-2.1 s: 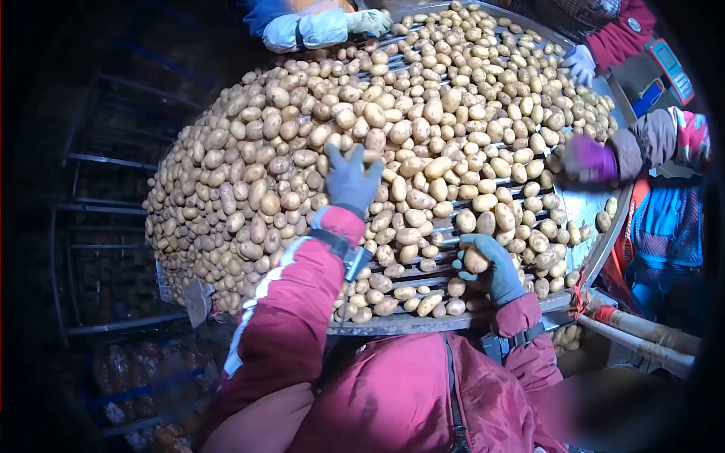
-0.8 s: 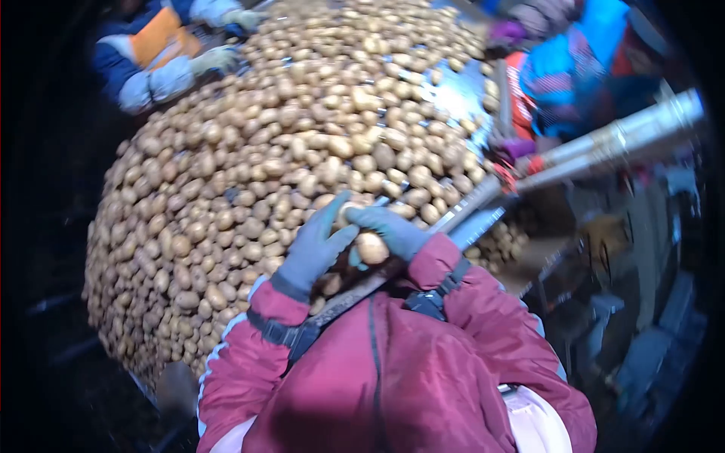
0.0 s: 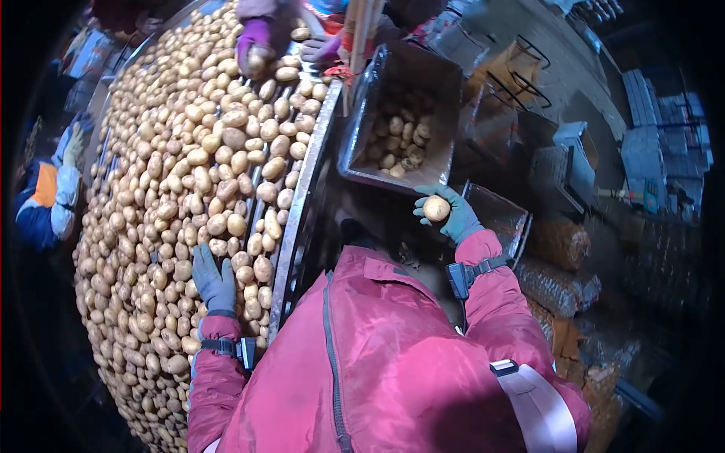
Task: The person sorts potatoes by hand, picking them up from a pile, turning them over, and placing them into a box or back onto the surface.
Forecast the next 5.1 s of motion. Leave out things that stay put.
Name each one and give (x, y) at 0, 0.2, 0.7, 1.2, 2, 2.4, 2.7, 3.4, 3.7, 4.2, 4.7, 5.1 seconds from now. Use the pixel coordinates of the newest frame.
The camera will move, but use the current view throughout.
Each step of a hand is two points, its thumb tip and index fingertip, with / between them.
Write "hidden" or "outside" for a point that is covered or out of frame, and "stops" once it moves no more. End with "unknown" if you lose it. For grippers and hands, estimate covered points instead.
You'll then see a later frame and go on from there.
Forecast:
round pale potato: (436, 208) (462, 223) (443, 207) hidden hidden hidden hidden hidden hidden hidden hidden hidden
oval tan potato: hidden hidden hidden hidden hidden hidden hidden (215, 159) (221, 172) (244, 192) (273, 217) (338, 217)
oval pale potato: hidden hidden hidden hidden hidden hidden (182, 141) (150, 179) (167, 182) (220, 199) (272, 196) (341, 196)
left hand: (226, 263)/(203, 243) (226, 262)/(202, 242) (225, 263)/(203, 243) (227, 263)/(204, 243) (247, 234)/(234, 219) (148, 177)/(137, 173) (190, 142)/(179, 139) (155, 175)/(142, 171) (176, 176)/(161, 170) (221, 205)/(195, 192) (204, 257)/(187, 248) (218, 257)/(188, 242)
right hand: (440, 186)/(420, 190) (463, 207)/(452, 202) (454, 197)/(443, 190) (510, 142)/(497, 139) (203, 161)/(200, 149) (208, 182)/(203, 176) (185, 127)/(191, 142) (206, 166)/(196, 164) (210, 169)/(203, 173) (217, 187)/(215, 205) (262, 178)/(248, 207) (338, 169)/(314, 200)

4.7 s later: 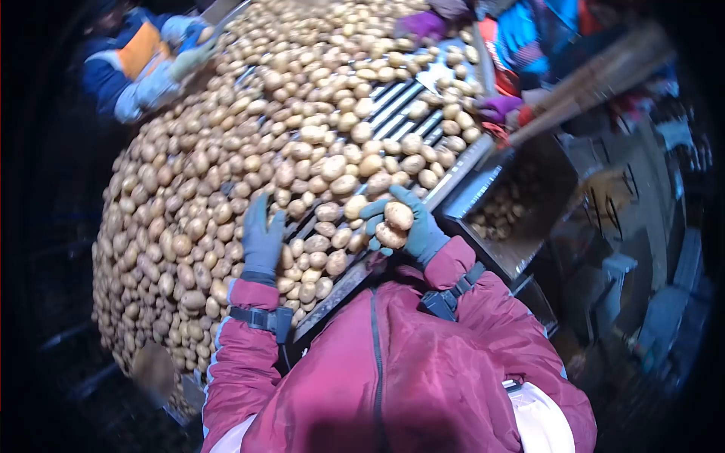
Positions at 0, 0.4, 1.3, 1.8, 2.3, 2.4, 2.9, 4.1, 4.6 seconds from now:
oval tan potato: (390, 234) (434, 258) hidden hidden hidden hidden hidden hidden hidden
oval pale potato: (399, 215) (446, 243) hidden hidden hidden hidden hidden hidden hidden
oblong yellow potato: hidden hidden hidden hidden (391, 178) (394, 175) (387, 207) hidden hidden
oval yellow potato: hidden hidden hidden hidden (320, 130) (326, 130) (364, 190) hidden hidden
left hand: (281, 218)/(267, 199) (297, 227)/(274, 197) (301, 227)/(277, 201) (287, 195)/(275, 178) (329, 139)/(324, 125) (323, 130)/(329, 125) (321, 196)/(329, 191) (334, 213)/(313, 181) (217, 261)/(184, 260)
right hand: (398, 194)/(370, 212) (458, 219)/(421, 232) (384, 186)/(376, 185) (338, 178)/(335, 165) (375, 146)/(363, 158) (377, 136)/(361, 153) (365, 166)/(350, 187) (449, 189)/(440, 183) (300, 282)/(287, 276)

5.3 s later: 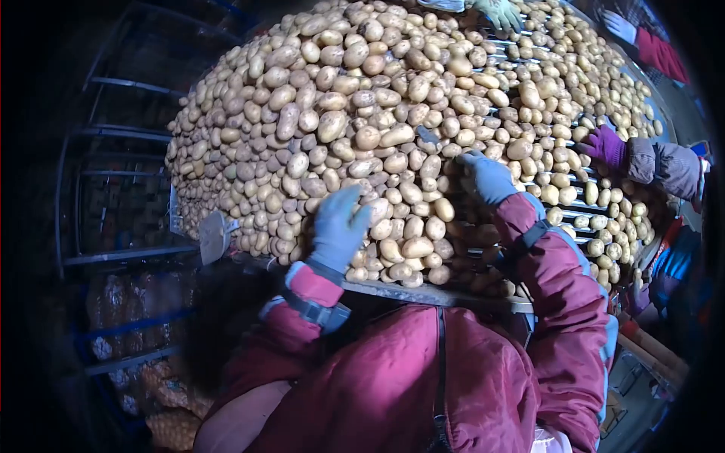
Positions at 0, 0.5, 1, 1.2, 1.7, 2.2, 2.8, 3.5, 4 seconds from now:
smooth tan potato: hidden hidden hidden hidden (551, 268) (541, 277) (518, 290) hidden hidden
left hand: (372, 217)/(366, 195) (394, 218)/(376, 184) (403, 205)/(388, 177) (429, 206)/(410, 176) (507, 229)/(513, 195) (442, 219)/(446, 209) (472, 259)/(481, 243) (492, 189)/(500, 165) (471, 189)/(475, 180)
right hand: (460, 182)/(453, 164) (466, 194)/(472, 170) (417, 273)/(408, 259) (427, 269)/(421, 243) (551, 251)/(547, 241) (536, 249)/(541, 237) (517, 262)/(511, 255) (582, 343)/(583, 330) (519, 210)/(525, 198)

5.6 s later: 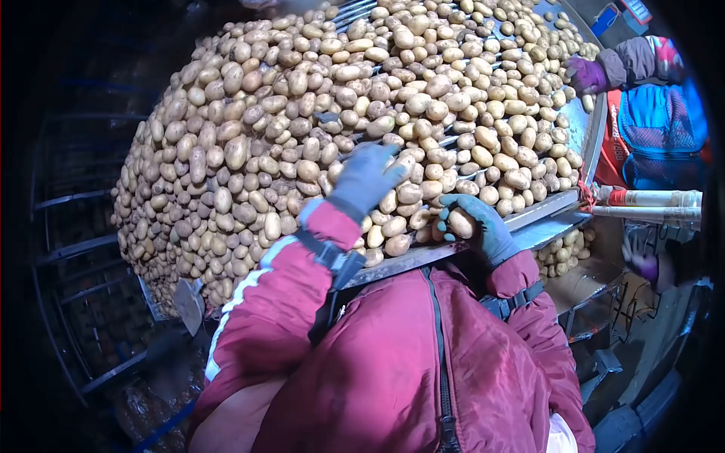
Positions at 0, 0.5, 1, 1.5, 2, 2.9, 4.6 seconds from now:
oval pinkish potato: (460, 223) (435, 244) (559, 272) hidden hidden hidden hidden
blemished oval potato: hidden hidden hidden (367, 183) (375, 195) (361, 191) (346, 202)
left hand: (402, 176)/(395, 152) (435, 227)/(437, 209) (330, 230)/(328, 208) (365, 188)/(362, 167) (376, 205)/(379, 181) (372, 195)/(374, 177) (361, 210)/(359, 187)
right hand: (457, 210)/(440, 204) (445, 208)/(429, 208) (581, 275)/(586, 259) (408, 221)/(403, 211) (428, 103)/(428, 100) (427, 77)/(431, 70) (434, 153)/(422, 150)

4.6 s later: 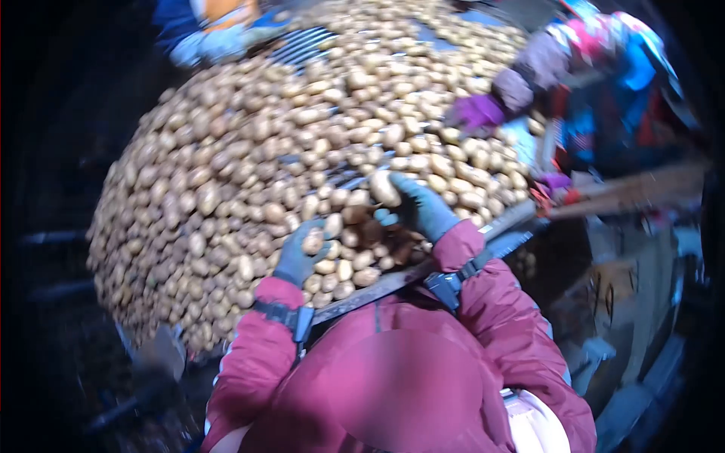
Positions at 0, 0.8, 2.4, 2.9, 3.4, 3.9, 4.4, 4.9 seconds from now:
blemished oval potato: (314, 240) (306, 236) (378, 278) (424, 251) (446, 195) (432, 185) (433, 180) (433, 177)
large yellow potato: (385, 187) (519, 304) hidden hidden hidden hidden hidden hidden
left hand: (328, 247)/(324, 225) (305, 225)/(315, 216) (372, 256)/(384, 241) (277, 151)/(259, 136) (389, 164)/(374, 141) (311, 118)/(287, 109) (309, 151)/(305, 143) (255, 147)/(258, 140)
right hand: (391, 186)/(379, 184) (522, 308)/(516, 298) (373, 263)/(364, 258) (421, 227)/(407, 239) (438, 172)/(428, 181) (421, 164)/(413, 171) (422, 158)/(414, 167) (423, 157)/(415, 165)

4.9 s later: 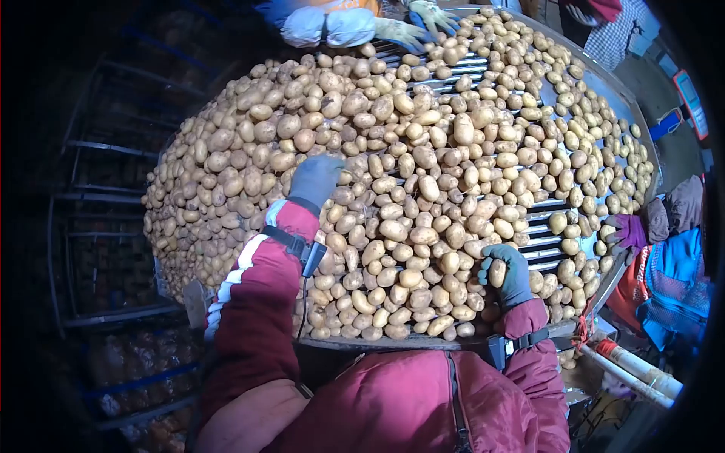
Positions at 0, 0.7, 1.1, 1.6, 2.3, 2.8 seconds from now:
left hand: (335, 171)/(341, 163) (300, 199)/(301, 192) (336, 200)/(315, 168) (357, 233)/(358, 226) (327, 329)/(330, 324) (299, 369)/(301, 366)

